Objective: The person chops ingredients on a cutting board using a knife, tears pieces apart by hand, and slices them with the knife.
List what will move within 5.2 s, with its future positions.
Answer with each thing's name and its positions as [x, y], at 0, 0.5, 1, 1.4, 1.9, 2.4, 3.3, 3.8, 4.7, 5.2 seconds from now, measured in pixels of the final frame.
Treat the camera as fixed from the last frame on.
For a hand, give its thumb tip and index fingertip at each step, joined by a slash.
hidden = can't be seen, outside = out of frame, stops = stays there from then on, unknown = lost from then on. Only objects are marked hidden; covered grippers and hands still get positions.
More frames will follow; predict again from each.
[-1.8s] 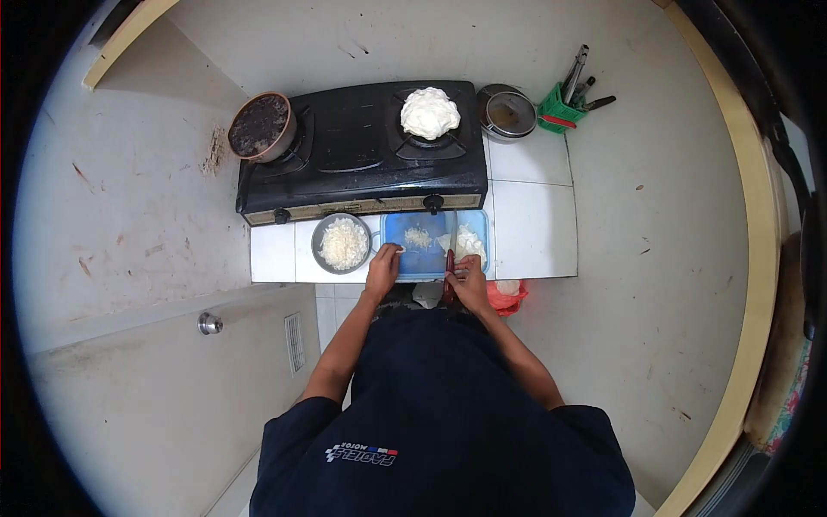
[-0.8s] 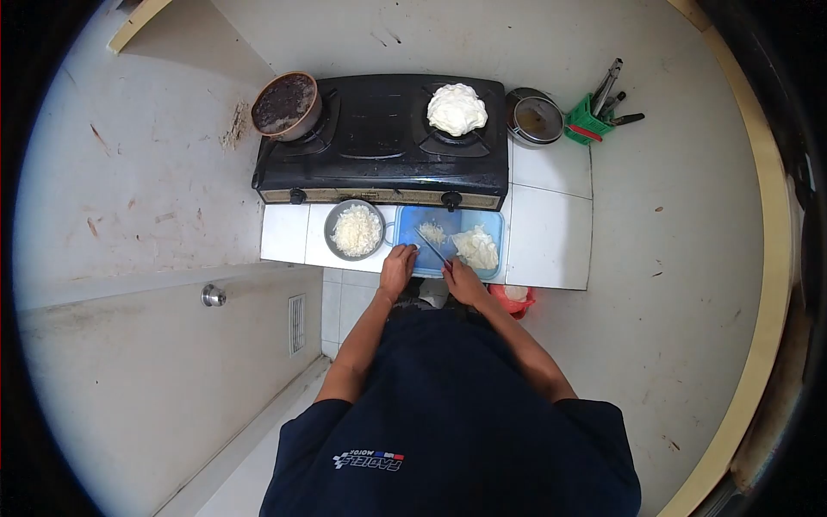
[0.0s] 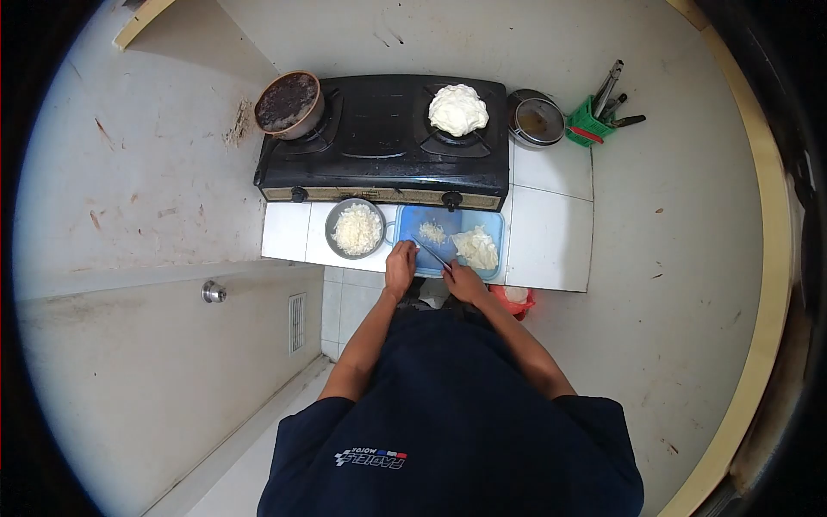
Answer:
right hand: [443, 272]/[452, 269] [445, 271]/[453, 271] [443, 274]/[452, 272] [444, 275]/[453, 273] [439, 279]/[450, 278] [439, 283]/[449, 279] [431, 282]/[441, 280] stops

